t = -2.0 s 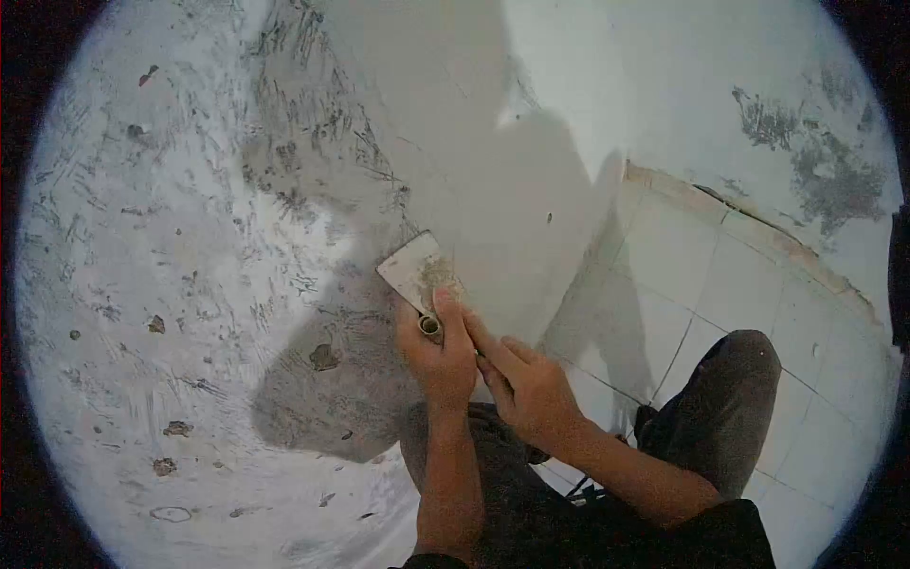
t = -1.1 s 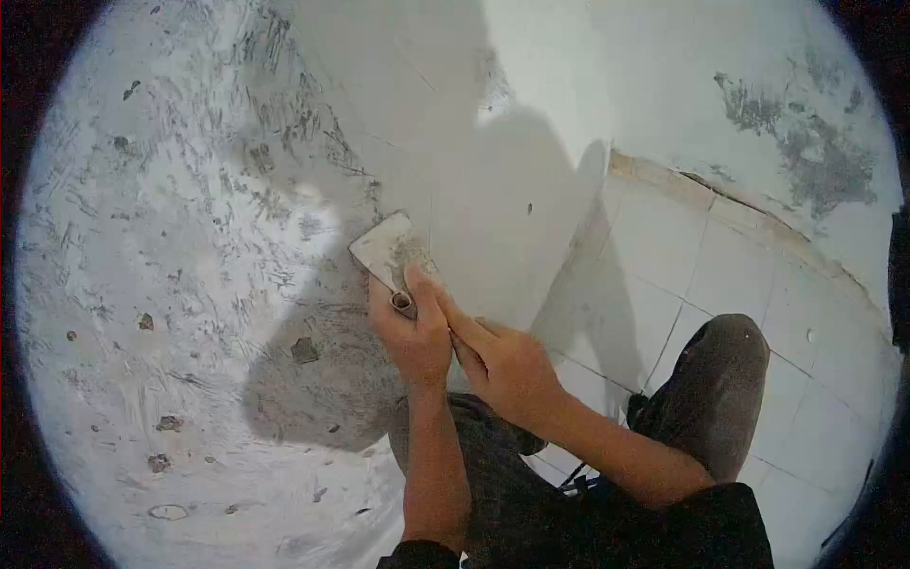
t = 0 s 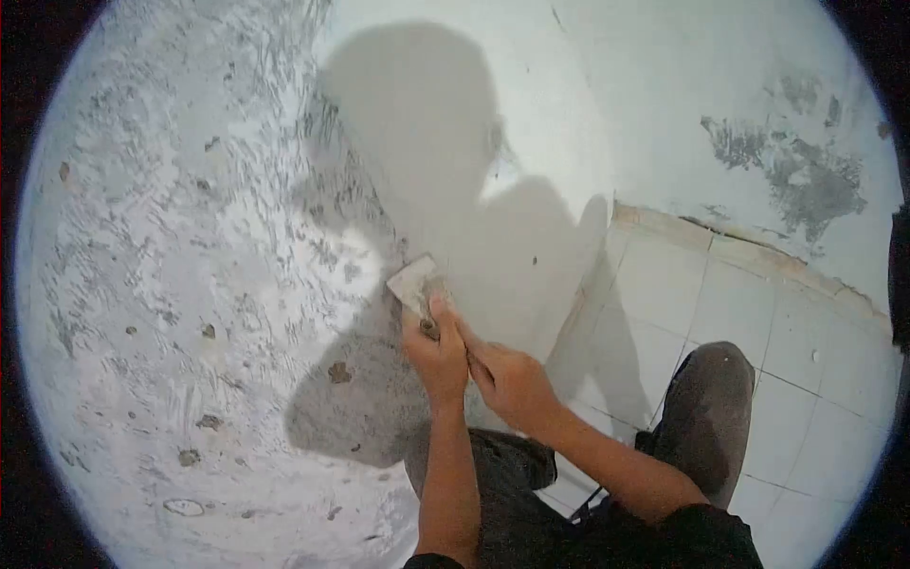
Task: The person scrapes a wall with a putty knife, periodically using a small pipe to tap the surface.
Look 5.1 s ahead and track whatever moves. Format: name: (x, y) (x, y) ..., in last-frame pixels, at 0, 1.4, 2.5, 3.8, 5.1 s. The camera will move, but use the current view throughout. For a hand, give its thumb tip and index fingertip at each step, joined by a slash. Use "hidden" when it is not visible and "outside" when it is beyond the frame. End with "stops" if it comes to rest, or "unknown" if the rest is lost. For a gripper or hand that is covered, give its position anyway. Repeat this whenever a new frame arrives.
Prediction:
metal putty knife: (428, 293) (421, 303) (429, 292) (437, 267) (423, 288)
small metal pipe: (428, 329) (420, 339) (431, 324) (448, 292) (421, 322)
left hand: (435, 298)/(433, 296) (423, 308)/(423, 302) (436, 293)/(440, 300) (451, 275)/(442, 282) (429, 293)/(428, 295)
right hand: (470, 363)/(461, 325) (468, 377)/(458, 336) (479, 353)/(465, 314) (477, 335)/(470, 301) (465, 361)/(458, 320)

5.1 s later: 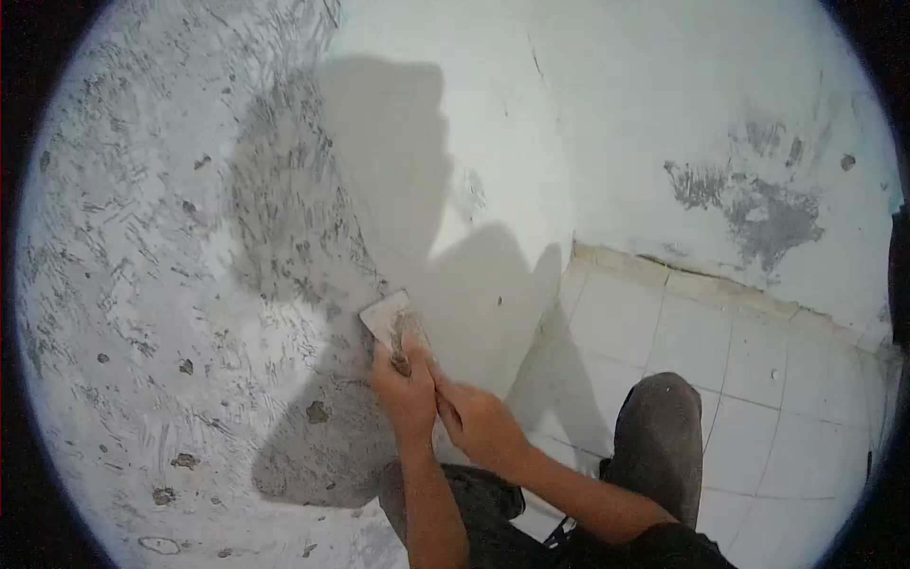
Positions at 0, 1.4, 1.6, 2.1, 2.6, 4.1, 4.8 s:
metal putty knife: (402, 329) (542, 288) (453, 291) (456, 302) (446, 308) (414, 318) (401, 350)
small metal pipe: (401, 363) (466, 389) (457, 386) (425, 376) (444, 376) (415, 378) (384, 388)
left hand: (410, 335)/(407, 336) (470, 383)/(477, 355) (464, 385)/(469, 360) (438, 363)/(433, 340) (458, 355)/(433, 320) (425, 352)/(388, 323) (393, 358)/(371, 338)
right hand: (444, 400)/(436, 361) (539, 334)/(544, 280) (488, 362)/(488, 309) (484, 369)/(483, 322) (473, 374)/(460, 332) (447, 385)/(435, 345) (440, 419)/(425, 384)

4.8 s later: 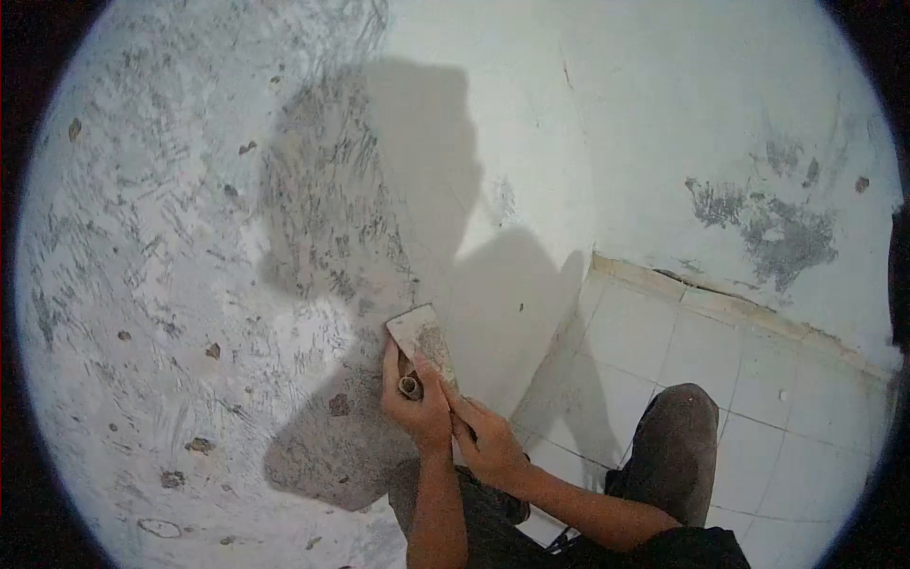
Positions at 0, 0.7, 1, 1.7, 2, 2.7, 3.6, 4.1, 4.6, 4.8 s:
metal putty knife: (428, 349) (612, 259) (588, 236) (471, 363) (466, 363) (470, 368) (472, 357) (477, 334) (487, 329) (452, 387)
small metal pipe: (409, 384) (487, 368) (491, 375) (434, 374) (433, 381) (438, 384) (440, 373) (441, 342) (449, 338) (427, 421)
left hand: (421, 356)/(400, 335) (482, 366)/(491, 321) (491, 365)/(493, 323) (448, 355)/(444, 358) (443, 358)/(448, 361) (452, 364)/(447, 368) (454, 348)/(455, 350) (454, 317)/(455, 325) (465, 316)/(463, 323) (440, 393)/(435, 387)
right hand: (461, 418)/(449, 383) (600, 308)/(615, 275) (580, 318)/(595, 268) (474, 414)/(473, 403) (476, 418)/(478, 439) (477, 423)/(477, 443) (476, 409)/(473, 427) (481, 383)/(477, 408) (487, 385)/(481, 411) (473, 430)/(474, 431)

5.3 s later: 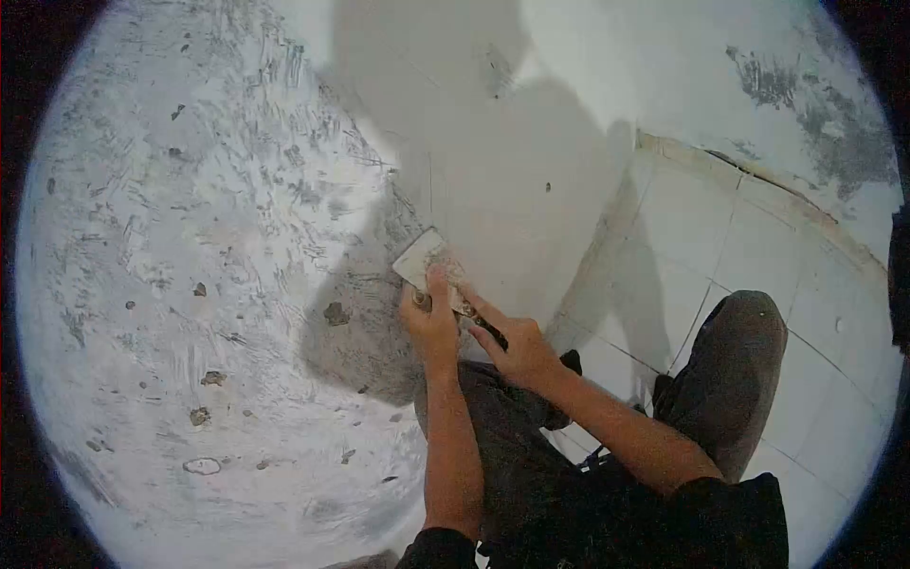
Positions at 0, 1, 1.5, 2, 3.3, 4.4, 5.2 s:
metal putty knife: (441, 275) (438, 249) (438, 246) (430, 242) (438, 127) (495, 226) (472, 265)
small metal pipe: (422, 300) (421, 275) (420, 272) (413, 272) hidden hidden (444, 297)
left hand: (436, 266)/(433, 261) (432, 244)/(428, 242) (433, 237)/(433, 238) (425, 237)/(428, 234) (474, 150)/(458, 148) (577, 329)/(580, 313) (454, 271)/(459, 270)
right hand: (478, 333)/(469, 290) (475, 311)/(467, 263) (477, 305)/(468, 257) (471, 307)/(461, 261) (495, 222)/(497, 172) (502, 249)/(503, 256) (494, 301)/(514, 278)

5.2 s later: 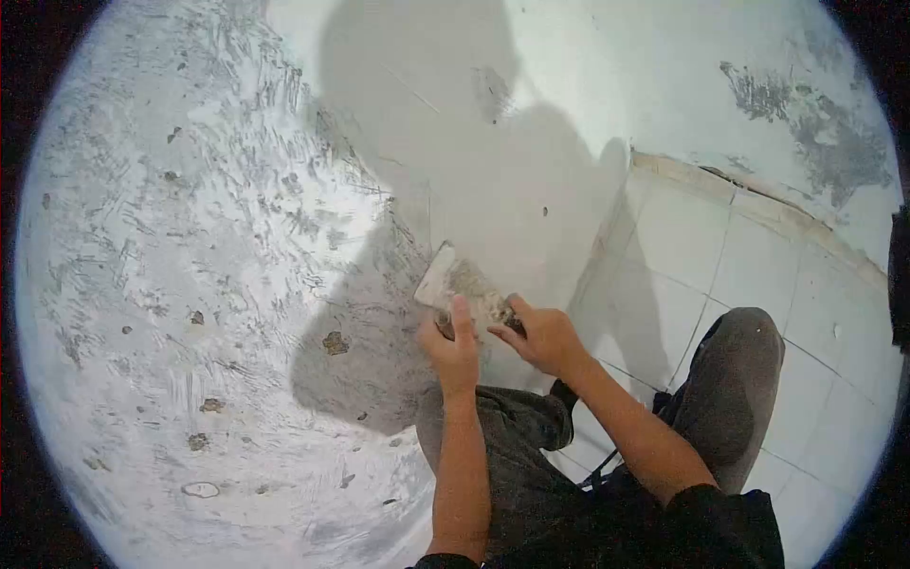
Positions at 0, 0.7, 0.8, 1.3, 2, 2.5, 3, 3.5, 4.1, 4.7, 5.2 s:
metal putty knife: (471, 293) (437, 276) (433, 284) (429, 270) (436, 258) (427, 265) (429, 249) (427, 257) (439, 264) (441, 266) (439, 238)
small metal pipe: (444, 326) (425, 305) (420, 312) (417, 298) (428, 292) (417, 297) (422, 279) (416, 282) (424, 289) (429, 291) (426, 261)
left hand: (453, 299)/(458, 298) (432, 279)/(432, 273) (426, 284)/(425, 279) (428, 272)/(425, 263) (432, 265)/(435, 263) (427, 262)/(424, 258) (432, 250)/(427, 243) (431, 250)/(417, 236) (440, 259)/(422, 248) (441, 260)/(425, 248) (442, 234)/(428, 227)
right hand: (493, 329)/(513, 305) (469, 321)/(485, 315) (470, 329)/(479, 325) (471, 332)/(479, 348) (483, 315)/(503, 341) (468, 322)/(486, 356) (472, 307)/(487, 340) (466, 310)/(480, 343) (476, 319)/(484, 331) (482, 317)/(491, 330) (481, 289)/(495, 308)

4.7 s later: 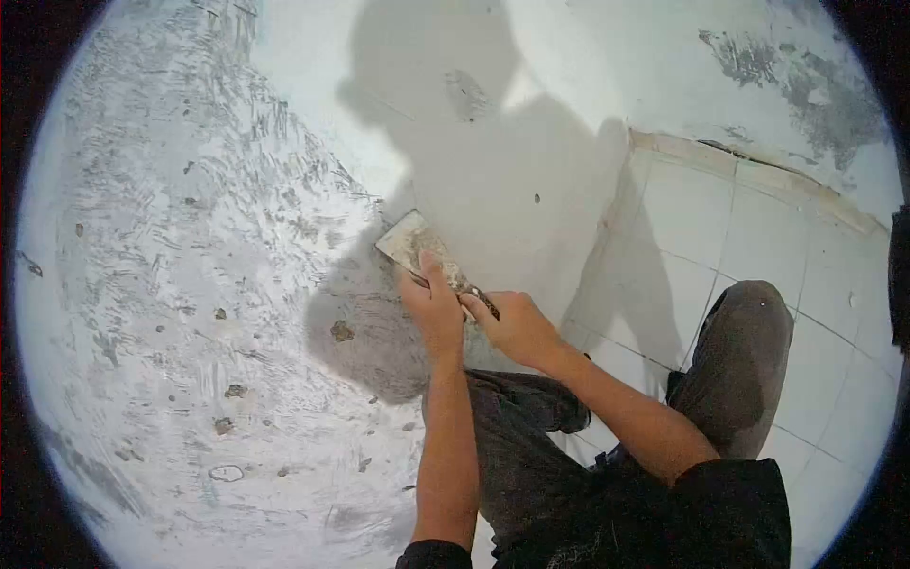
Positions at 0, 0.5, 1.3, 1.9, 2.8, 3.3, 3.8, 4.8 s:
metal putty knife: (428, 256) (422, 231) (431, 290) (425, 267) (421, 279) (424, 276) (419, 282) (417, 265)
small metal pipe: (418, 279) (413, 252) (424, 317) (418, 296) (413, 307) (419, 305) (413, 308) (410, 291)
left hand: (425, 250)/(414, 242) (423, 227)/(414, 222) (428, 290)/(425, 284) (424, 271)/(423, 265) (419, 283)/(417, 279) (422, 277)/(422, 272) (417, 283)/(417, 277) (419, 269)/(414, 267)
right hand: (466, 299)/(480, 312) (461, 273)/(482, 291) (463, 332)/(473, 340) (462, 314)/(471, 321) (455, 328)/(469, 336) (462, 321)/(482, 332) (456, 326)/(477, 338) (455, 316)/(465, 331)

